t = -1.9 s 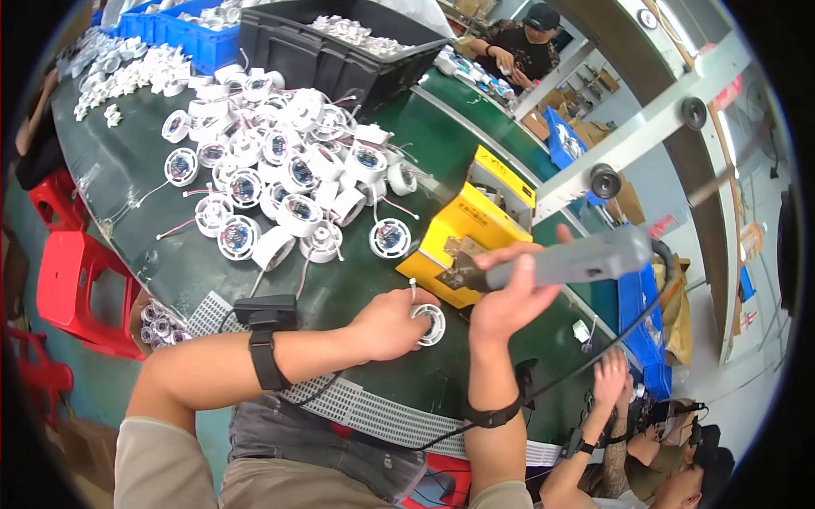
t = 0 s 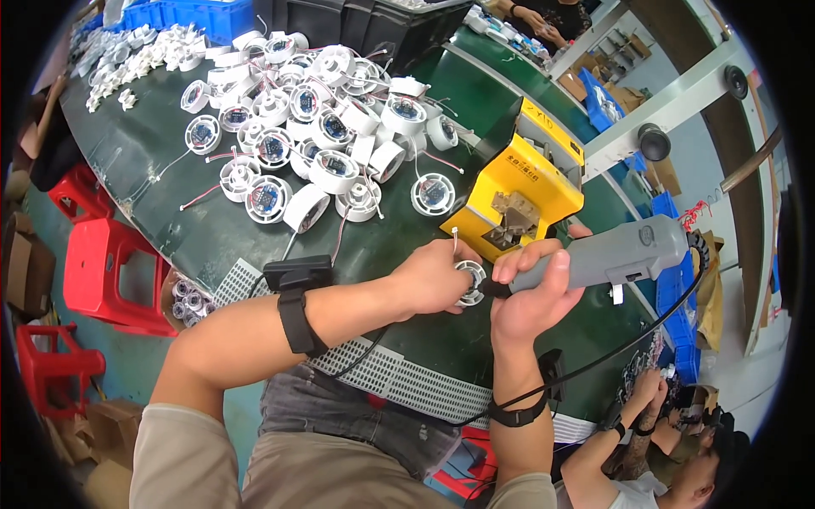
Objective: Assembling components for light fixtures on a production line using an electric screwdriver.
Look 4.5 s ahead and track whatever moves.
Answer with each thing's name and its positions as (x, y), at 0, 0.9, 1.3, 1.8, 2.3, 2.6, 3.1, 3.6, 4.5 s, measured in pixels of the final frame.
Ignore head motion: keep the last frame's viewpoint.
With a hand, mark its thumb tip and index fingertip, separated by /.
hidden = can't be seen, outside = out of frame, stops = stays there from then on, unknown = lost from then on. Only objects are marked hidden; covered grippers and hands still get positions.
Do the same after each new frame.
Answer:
grey electric screwdriver: (599, 258) (611, 274) (584, 240) (566, 220) stops
round white light housing with wire: (616, 293) (616, 293) (616, 293) (619, 285) (622, 277) (550, 336) (489, 337) (481, 320) (445, 341)
left hand: (469, 278)/(472, 271) (404, 169)/(396, 119) (401, 155)/(394, 127) (409, 148)/(409, 129) (467, 236)/(471, 234) (496, 315)/(511, 285) (499, 317)/(487, 321) (497, 311)/(487, 295) (488, 296)/(479, 280)
right hand: (562, 252)/(570, 222) (556, 238)/(565, 211) (563, 232)/(561, 205) (621, 274)/(636, 276) (614, 269)/(625, 267) (529, 319)/(549, 296) (491, 329)/(500, 293) (494, 316)/(491, 303) (484, 315)/(480, 292)

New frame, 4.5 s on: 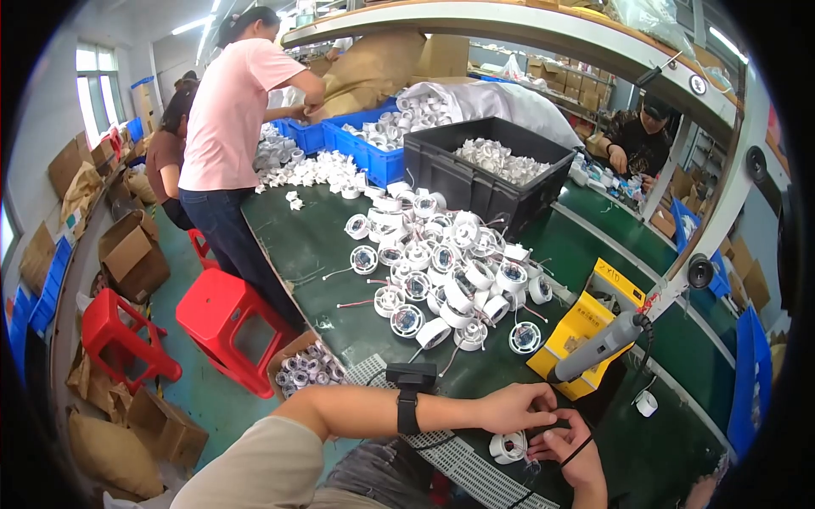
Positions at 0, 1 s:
round white light housing with wire: (508, 445) (539, 422)
left hand: (553, 419)/(550, 408) (530, 448)/(572, 386)

